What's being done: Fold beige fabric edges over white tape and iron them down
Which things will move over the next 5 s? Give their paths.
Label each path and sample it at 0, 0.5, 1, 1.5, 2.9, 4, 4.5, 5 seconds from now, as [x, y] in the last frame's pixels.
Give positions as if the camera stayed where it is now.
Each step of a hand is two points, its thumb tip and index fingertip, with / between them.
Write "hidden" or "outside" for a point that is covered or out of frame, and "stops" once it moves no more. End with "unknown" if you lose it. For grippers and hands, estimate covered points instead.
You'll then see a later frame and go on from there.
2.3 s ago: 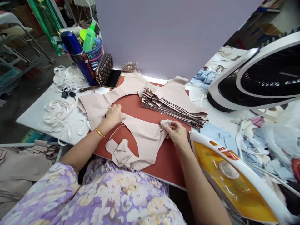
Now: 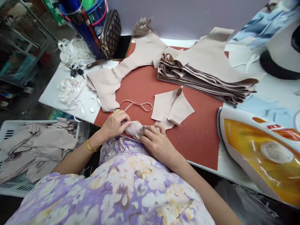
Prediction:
beige fabric garment piece: [162, 119] [158, 122] [162, 121] [165, 117] [159, 124] [161, 125] stops
left hand: [131, 121]/[128, 123] [134, 128]/[129, 134] [140, 129]/[140, 122] [148, 130]/[147, 131] [151, 137]/[147, 139] [155, 103]/[153, 104] [156, 104]/[153, 108] [135, 92]/[133, 96]
right hand: [141, 139]/[141, 141] [149, 150]/[148, 144] [152, 145]/[148, 146] [150, 141]/[149, 128] [176, 109]/[180, 99] [180, 130]/[179, 126] [175, 116]/[171, 116] [173, 121]/[172, 126]

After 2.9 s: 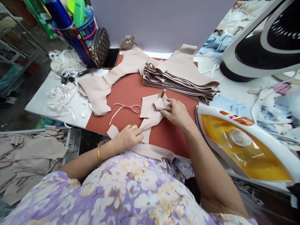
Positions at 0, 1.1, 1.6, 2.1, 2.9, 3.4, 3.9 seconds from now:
beige fabric garment piece: [148, 124] [149, 123] [149, 123] [149, 123] [152, 126] [154, 120] [154, 121]
white tape strip: hidden [145, 105] [146, 108] [140, 105] [140, 101] [140, 99] [137, 101]
left hand: [141, 137]/[138, 139] [142, 104]/[140, 105] [142, 104]/[140, 108] [123, 95]/[122, 98] [161, 118]/[160, 115] [160, 112]/[159, 114] [157, 122]/[155, 121]
right hand: [162, 110]/[164, 101] [165, 126]/[164, 123] [159, 113]/[156, 115] [157, 118]/[158, 123] [164, 119]/[162, 121] [163, 120]/[162, 120] [161, 132]/[159, 127]

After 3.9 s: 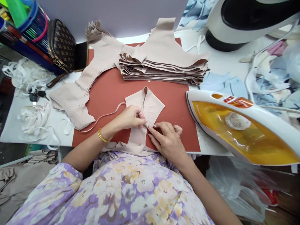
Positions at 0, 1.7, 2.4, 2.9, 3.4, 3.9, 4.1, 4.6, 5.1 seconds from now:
beige fabric garment piece: [143, 122] [143, 119] [141, 122] [140, 122] [138, 121] [137, 122] [137, 121] [134, 118] [134, 118]
white tape strip: [120, 105] [113, 122] [110, 119] [110, 119] [109, 119] [106, 119] [106, 118] [106, 118] [127, 122]
yellow and white iron: [240, 125] hidden [193, 158] [188, 154] [181, 154] [184, 160] [184, 156] [178, 150] [173, 146]
left hand: [146, 123]/[144, 122] [142, 126]/[143, 127] [135, 123]/[136, 124] [135, 125]/[136, 125] [135, 126]/[137, 126] [132, 121]/[132, 122] [130, 122]/[131, 123] [129, 122]/[131, 124] [124, 120]/[126, 121]

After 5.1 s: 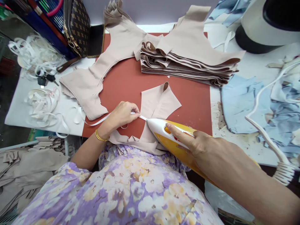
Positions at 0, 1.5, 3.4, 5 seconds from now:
beige fabric garment piece: [154, 112] [154, 112] [154, 121] [158, 121]
white tape strip: [142, 117] [133, 115] [150, 121] hidden
yellow and white iron: [190, 145] [172, 160] [288, 145] [288, 145]
left hand: [139, 115]/[140, 116] [133, 116]/[136, 117] [146, 108]/[142, 112] [151, 121]/[160, 124]
right hand: [200, 146]/[170, 126] [155, 138]/[153, 122] unknown

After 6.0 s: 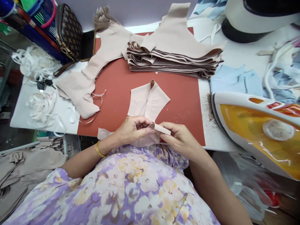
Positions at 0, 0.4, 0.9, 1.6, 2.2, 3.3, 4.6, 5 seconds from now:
left hand: [155, 130]/[154, 128] [146, 128]/[139, 129] [152, 119]/[144, 124] [147, 122]/[142, 129] [145, 123]/[141, 129] [145, 124]/[140, 130] [145, 122]/[139, 129] [146, 121]/[138, 128]
right hand: [156, 133]/[154, 136] [158, 125]/[153, 120] [161, 127]/[156, 122] [157, 134]/[153, 130] [156, 134]/[154, 129] [153, 127]/[154, 126] [153, 125]/[154, 126] [153, 124]/[155, 127]

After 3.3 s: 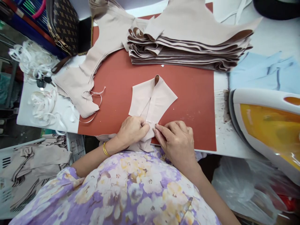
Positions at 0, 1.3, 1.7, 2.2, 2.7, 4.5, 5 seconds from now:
beige fabric garment piece: [150, 115] [150, 115] [150, 115] [150, 115] [149, 116] [145, 117] [149, 103]
yellow and white iron: [274, 130] [274, 130] [274, 130] [274, 130] [274, 130] hidden [203, 138]
left hand: [147, 125]/[141, 132] [147, 123]/[140, 131] [148, 122]/[140, 130] [147, 121]/[141, 131] [144, 124]/[140, 127] [131, 121]/[135, 112] [160, 129]/[155, 121]
right hand: [156, 129]/[157, 127] [155, 126]/[157, 127] [156, 125]/[158, 128] stops

